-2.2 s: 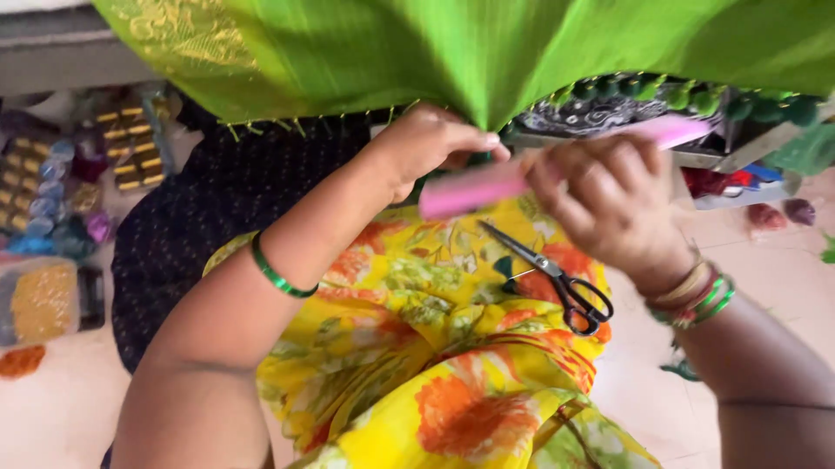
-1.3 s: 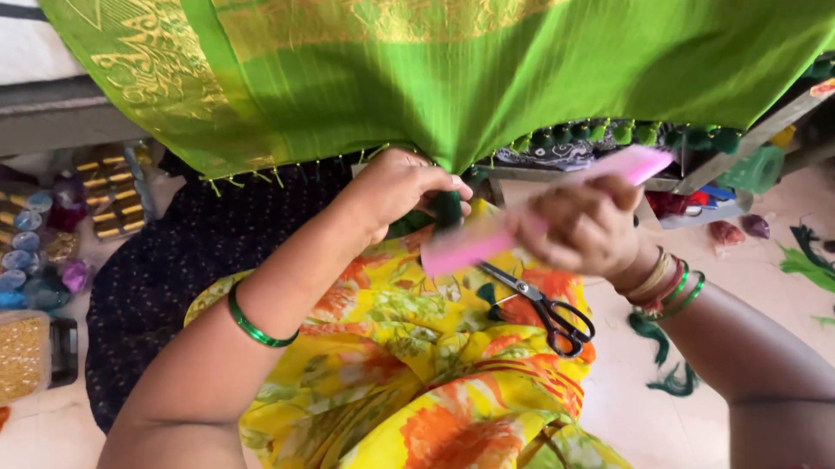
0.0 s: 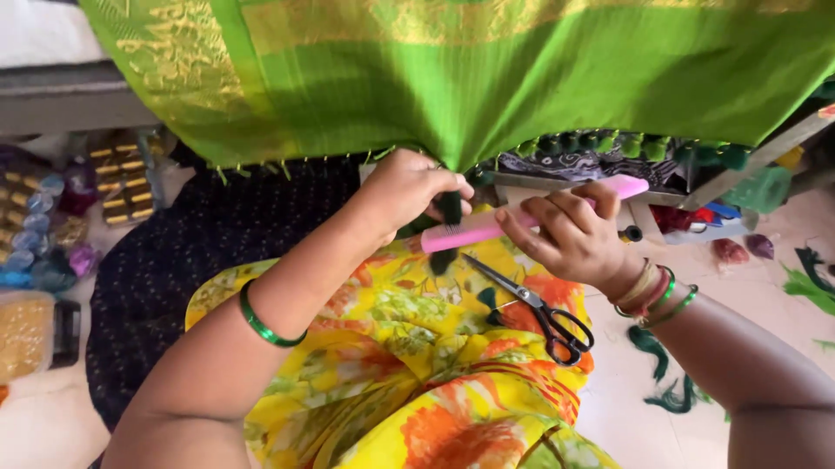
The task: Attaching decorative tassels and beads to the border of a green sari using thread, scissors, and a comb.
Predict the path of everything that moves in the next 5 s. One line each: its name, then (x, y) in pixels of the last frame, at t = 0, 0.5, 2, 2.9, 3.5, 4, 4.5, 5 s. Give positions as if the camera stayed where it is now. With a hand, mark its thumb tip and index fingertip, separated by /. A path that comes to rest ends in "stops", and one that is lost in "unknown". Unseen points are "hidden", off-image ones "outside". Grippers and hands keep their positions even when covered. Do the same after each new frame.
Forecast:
pink comb: (535, 215) (600, 242) (400, 353) stops
dark green thread bundle: (446, 228) (452, 233) (462, 240) (470, 247) (462, 222) stops
green sari with gold border: (437, 72) (450, 86) (441, 80) (435, 73) (469, 90) stops
left hand: (458, 180)/(464, 192) (470, 208)/(486, 207) (470, 201)/(476, 206) (471, 209)/(482, 210) (465, 205)/(463, 199) stops
right hand: (522, 222)/(499, 213) (546, 221)/(579, 221) (479, 220)/(466, 228) (479, 226)/(467, 238) (821, 157)/(810, 167) outside outside outside

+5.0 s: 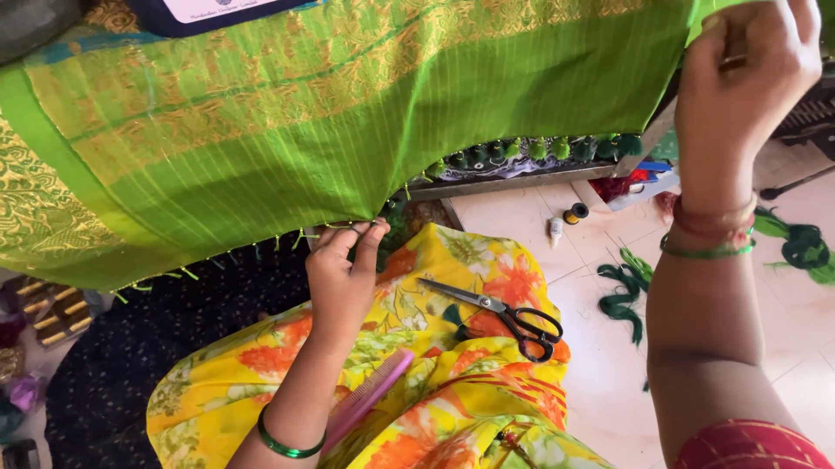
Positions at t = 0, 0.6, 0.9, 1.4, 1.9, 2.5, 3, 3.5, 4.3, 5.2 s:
dark green thread bundle: (384, 253) (389, 257) (372, 236) hidden hidden (361, 269) (359, 268) (358, 266) (327, 244) (362, 269)
thin gold thread: hidden (387, 260) (369, 233) (367, 252) (380, 243) (360, 221) (344, 206) (357, 221) (338, 220) (372, 224)
green sari with gold border: (352, 117) (311, 128) (312, 131) (315, 137) (312, 141) (321, 112) (315, 98) (317, 103) (309, 108) (320, 105)
left hand: (379, 228)/(379, 223) (363, 221)/(377, 223) (352, 218)/(368, 217) (373, 227)/(388, 222) (374, 227)/(387, 225) (375, 234)/(379, 236) (346, 223)/(335, 209) (358, 225)/(363, 222) (342, 229)/(335, 222) (365, 237)/(371, 231)
right hand: (725, 54)/(719, 49) (422, 277)/(420, 272) (689, 255)/(676, 239) (379, 297)/(356, 270) (391, 300)/(387, 251) (359, 204)/(345, 201) (340, 183)/(337, 184) (362, 233)/(346, 207) (338, 208)/(311, 209) (389, 221)/(377, 214)

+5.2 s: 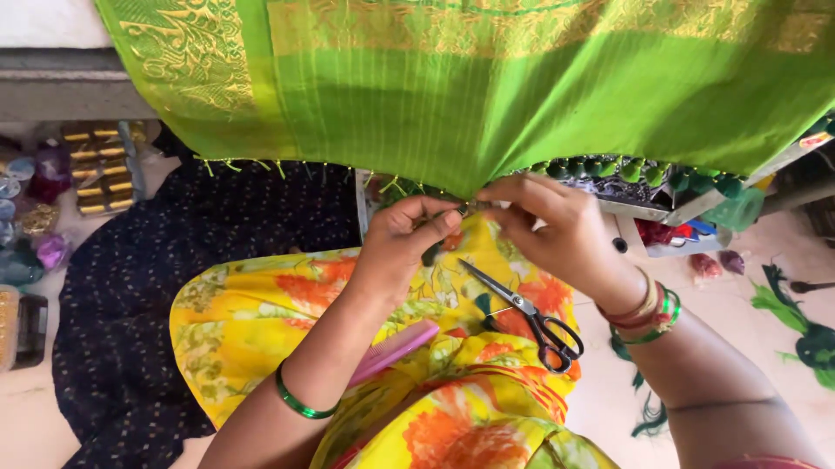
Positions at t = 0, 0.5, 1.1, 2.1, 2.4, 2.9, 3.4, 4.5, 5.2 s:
dark green thread bundle: (432, 248) (420, 223) (419, 226) (436, 232) (444, 225) (443, 228) (446, 226) hidden hidden
thin gold thread: (470, 207) (472, 212) hidden (465, 211) (454, 210) (451, 202) (452, 202) (469, 211) (466, 217)
green sari with gold border: (457, 81) (460, 79) (462, 69) (452, 82) (441, 72) (449, 73) (449, 73) (441, 83) (441, 87)
left hand: (453, 218)/(457, 214) (458, 216)/(459, 210) (448, 212)/(440, 208) (461, 222)/(454, 212) (442, 190)/(436, 199) (434, 186)/(424, 188) (435, 195)/(426, 191) (464, 226)/(460, 222) (459, 231)/(455, 230)
right hand: (494, 209)/(490, 198) (496, 234)/(490, 227) (464, 201)/(448, 190) (475, 209)/(469, 213) (467, 211)/(470, 215) (468, 210)/(469, 209) (465, 212)/(469, 207) (489, 211)/(483, 202) (492, 219)/(482, 209)

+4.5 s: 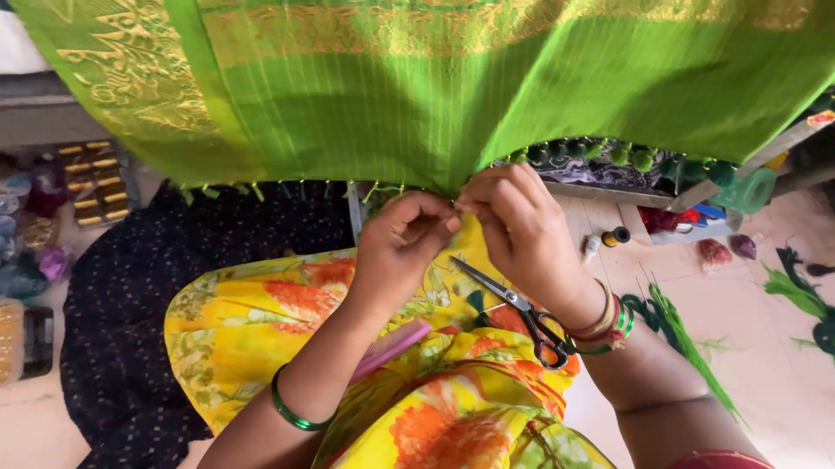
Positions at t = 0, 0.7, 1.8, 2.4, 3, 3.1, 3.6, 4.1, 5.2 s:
dark green thread bundle: hidden hidden (458, 246) (438, 223) (444, 242) (445, 246) (452, 264) (419, 231) (436, 216)
thin gold thread: (458, 210) (456, 216) (467, 219) (451, 206) (465, 222) (461, 217) (441, 212) (470, 224) (460, 230)
green sari with gold border: (424, 81) (425, 85) (437, 84) (433, 84) (429, 85) (429, 88) (427, 84) (436, 86) (427, 103)
left hand: (455, 225)/(451, 220) (451, 229)/(446, 229) (437, 216)/(459, 190) (429, 201)/(428, 202) (456, 230)/(458, 219) (458, 231)/(459, 218) (437, 222)/(431, 219) (462, 230)/(459, 220) (452, 246)/(449, 241)
right hand: (477, 210)/(468, 201) (482, 217)/(470, 207) (484, 227)/(480, 219) (491, 227)/(462, 219) (490, 242)/(476, 236) (482, 225)/(474, 217) (462, 228)/(450, 215) (475, 248)/(472, 218) (471, 248)/(470, 244)

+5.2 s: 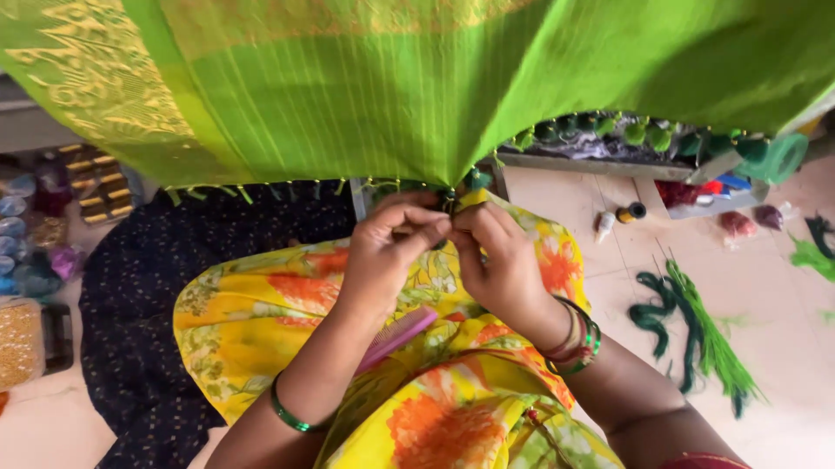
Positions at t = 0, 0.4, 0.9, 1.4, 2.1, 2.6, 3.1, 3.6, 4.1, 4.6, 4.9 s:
black-handled scissors: (521, 292) (521, 292) (550, 291) (521, 263) (584, 229) (539, 182) (509, 173) (538, 202) (528, 274) (526, 283) (526, 283)
dark green thread bundle: (423, 199) (429, 194) (420, 178) (427, 176) (435, 174) (436, 193) (432, 185) (411, 232) (394, 272) (416, 250) (428, 202)
thin gold thread: (449, 212) (438, 195) (438, 181) (431, 180) hidden hidden hidden hidden hidden hidden hidden
green sari with gold border: (404, 78) (396, 132) (384, 85) (386, 70) (405, 47) (402, 47) (398, 51) (363, 87) stops
left hand: (442, 229)/(438, 224) (436, 216)/(431, 215) (431, 197)/(424, 196) (421, 192)/(413, 195) (450, 141)/(457, 137) (443, 166)/(450, 163) (443, 170)/(451, 166) (418, 202)/(425, 209) (403, 307)/(410, 312) (410, 211)/(430, 213) (366, 188)/(380, 183)
right hand: (461, 231)/(459, 227) (548, 274)/(546, 271) (576, 332)/(574, 316) (574, 325)/(578, 314) (618, 280)/(624, 271) (575, 246)/(596, 201) (545, 240)/(564, 185) (562, 258)/(591, 234) (555, 320)/(557, 313) (438, 294)/(429, 287) (514, 207)/(506, 200)

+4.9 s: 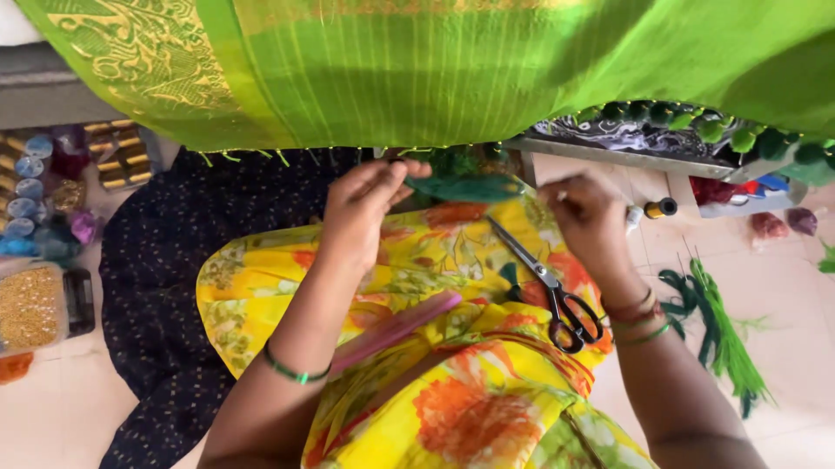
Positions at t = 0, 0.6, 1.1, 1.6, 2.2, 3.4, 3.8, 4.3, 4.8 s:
pink comb: (397, 330) (397, 330) (397, 330) (398, 326) (399, 322) (673, 234) (604, 220) (625, 199) (591, 202)
dark green thread bundle: (462, 189) (470, 234) (621, 198) hidden hidden (580, 255) (567, 252) (561, 247) (563, 246)
left hand: (401, 170)/(414, 166) (490, 248)/(487, 199) (453, 226)/(453, 211) (522, 244)/(526, 236) (403, 191)/(406, 187) (543, 271)/(540, 274) (542, 266)/(537, 269) (527, 270)/(523, 273) (529, 267)/(524, 271)
right hand: (551, 200)/(543, 193) (495, 223)/(495, 200) (833, 160)/(802, 152) (537, 233)/(542, 223) (414, 320)/(397, 299) (632, 279)/(630, 271) (607, 261)/(615, 253) (604, 246)/(611, 238) (603, 250)/(606, 241)

